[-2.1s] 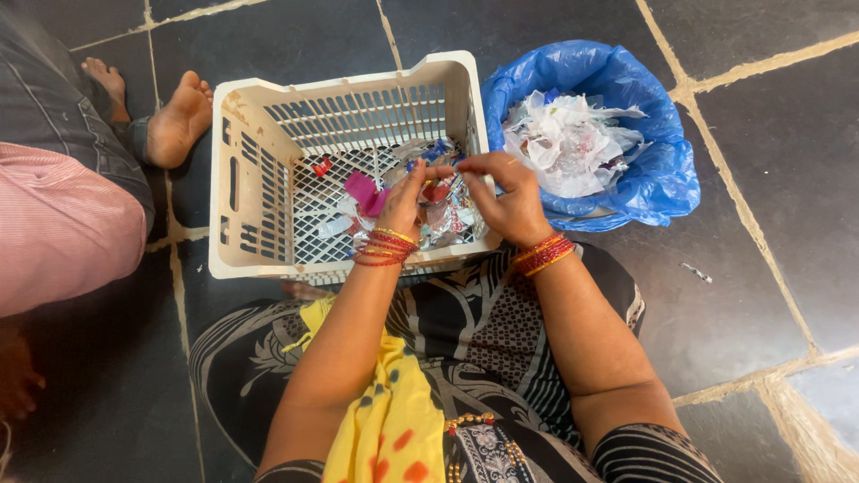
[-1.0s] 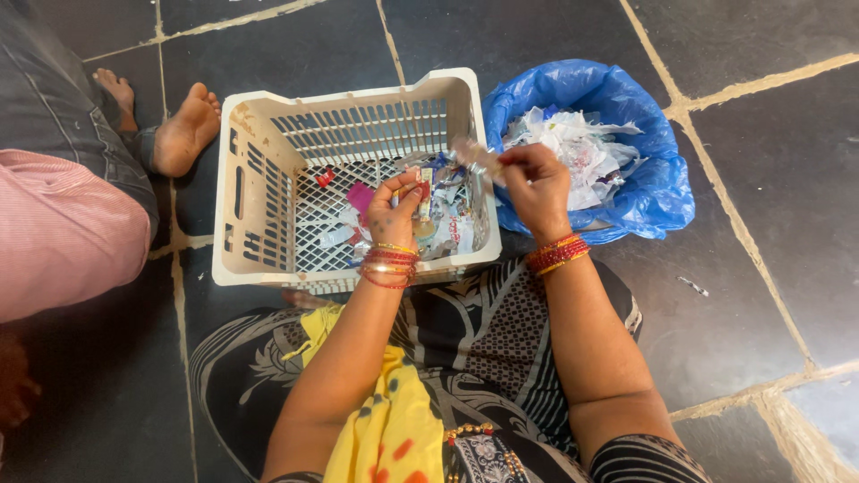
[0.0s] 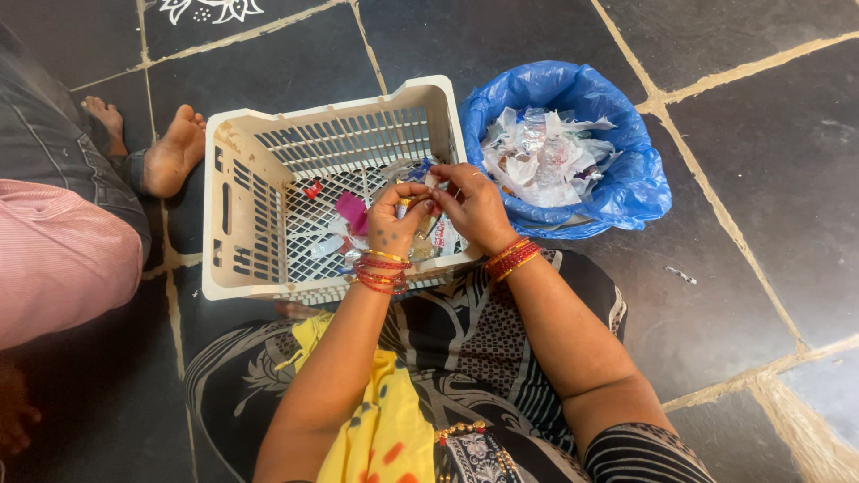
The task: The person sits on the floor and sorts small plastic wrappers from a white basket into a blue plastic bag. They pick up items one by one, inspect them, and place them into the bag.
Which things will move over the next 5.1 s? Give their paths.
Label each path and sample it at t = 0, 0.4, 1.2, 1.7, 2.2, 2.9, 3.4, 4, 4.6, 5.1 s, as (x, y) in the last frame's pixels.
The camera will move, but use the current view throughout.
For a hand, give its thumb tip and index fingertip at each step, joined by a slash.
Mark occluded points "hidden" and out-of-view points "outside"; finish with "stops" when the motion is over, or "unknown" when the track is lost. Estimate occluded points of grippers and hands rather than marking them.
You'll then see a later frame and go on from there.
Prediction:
small white plastic scrap: (432, 184) (496, 162) hidden hidden hidden hidden hidden hidden hidden hidden
small red and white wrapper: (427, 205) (432, 205) (475, 160) (507, 171) (507, 171) (507, 171) hidden hidden hidden hidden
dark blue and silver printed wrapper: hidden hidden (429, 195) (428, 192) (504, 141) (529, 150) stops
small yellow wrapper: hidden hidden hidden hidden (422, 200) (425, 204) (449, 171) (519, 175) stops
translucent white plastic strip: hidden hidden hidden hidden hidden hidden hidden (427, 222) (524, 150) (534, 192)
left hand: (429, 201)/(425, 190) (431, 204)/(422, 186) (428, 203)/(423, 188) (431, 207)/(420, 176) (425, 204)/(417, 179) (406, 194)/(401, 181) (403, 194)/(406, 179) (426, 214)/(441, 204) (417, 198)/(433, 189) (378, 215)/(369, 180)
right hand: (437, 192)/(435, 171) (493, 153)/(497, 142) (497, 157)/(498, 147) (443, 197)/(445, 169) (517, 146)/(536, 125) (438, 209)/(438, 197) (471, 181)/(466, 175) (428, 213)/(420, 200) (557, 141)/(565, 135) (443, 224)/(440, 213)

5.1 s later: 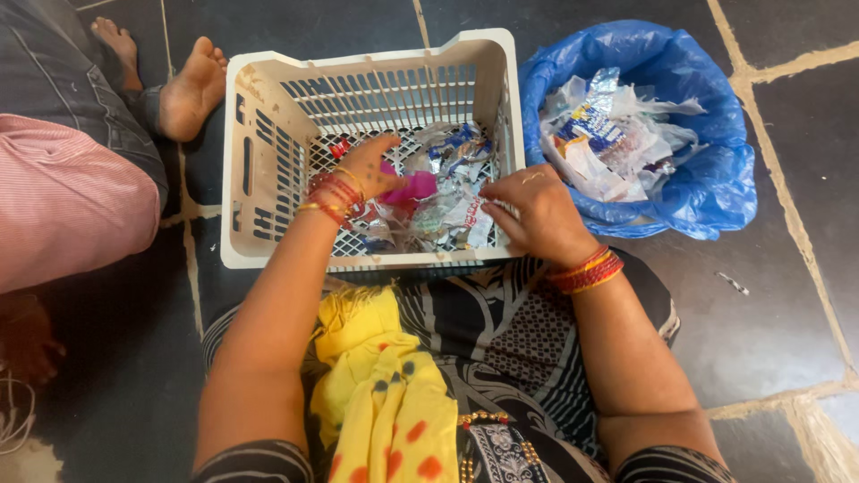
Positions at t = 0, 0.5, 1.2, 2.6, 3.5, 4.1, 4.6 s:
magenta plastic wrapper: (407, 186) (407, 186) (407, 186) (446, 148) (445, 185) (465, 196) (500, 165)
bright blue foil wrapper: hidden hidden hidden (418, 201) (443, 244) (445, 234) (439, 228)
clear crumpled plastic piece: hidden hidden hidden (446, 203) (470, 223) (475, 226) (480, 215)
left hand: (409, 179)/(402, 139) (384, 115)/(381, 129) (333, 216)/(330, 207) (430, 179)/(434, 162) (467, 190)/(467, 193) (469, 195)/(477, 192) (464, 191)/(476, 176)
right hand: (489, 205)/(487, 192) (479, 221)/(475, 206) (478, 224)/(472, 205) (488, 208)/(482, 197) (479, 179)/(458, 151) (481, 194)/(466, 174) (545, 127)/(544, 117)

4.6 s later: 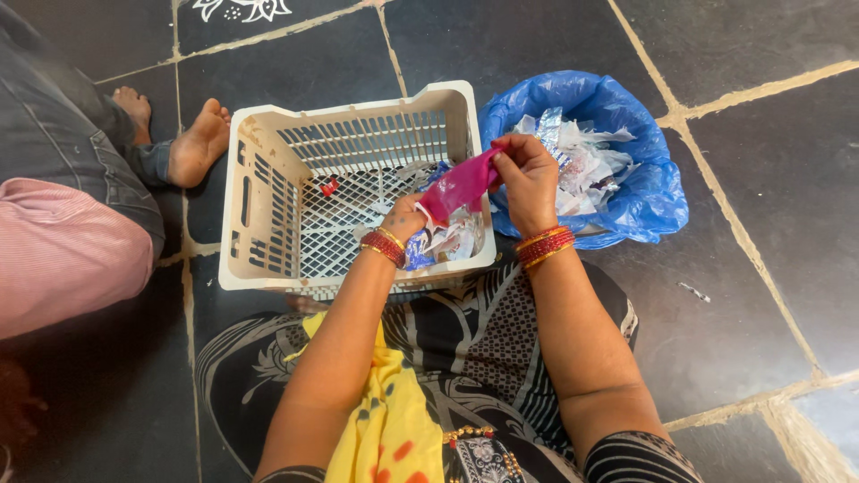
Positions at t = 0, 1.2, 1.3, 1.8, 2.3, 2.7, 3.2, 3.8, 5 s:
magenta plastic wrapper: (460, 184) (513, 148) (520, 155) (507, 164) stops
bright blue foil wrapper: (417, 251) (415, 253) (416, 254) (418, 253) (413, 207) (534, 126) (543, 136) (553, 149) hidden
clear crumpled plastic piece: (454, 237) (440, 226) (441, 228) (448, 230) (431, 235) (441, 225) (451, 227) (456, 225) (539, 140)
red patterned wrapper: hidden (418, 197) (419, 196) (420, 196) (412, 238) (421, 216) (424, 218) (427, 217) (438, 216)
left hand: (438, 216)/(448, 203) (422, 206)/(430, 199) (423, 205)/(430, 198) (422, 209)/(430, 199) (421, 200)/(423, 196) (427, 208)/(431, 196) (435, 206)/(437, 194) (443, 206)/(441, 191) (442, 202)/(443, 193)
right hand: (497, 153)/(496, 145) (514, 166)/(516, 159) (520, 181)/(521, 181) (426, 232)/(420, 214) (429, 215)/(425, 205) (522, 151)/(526, 146) (491, 163)/(495, 144) (464, 195)/(462, 185) (547, 159)/(535, 142)

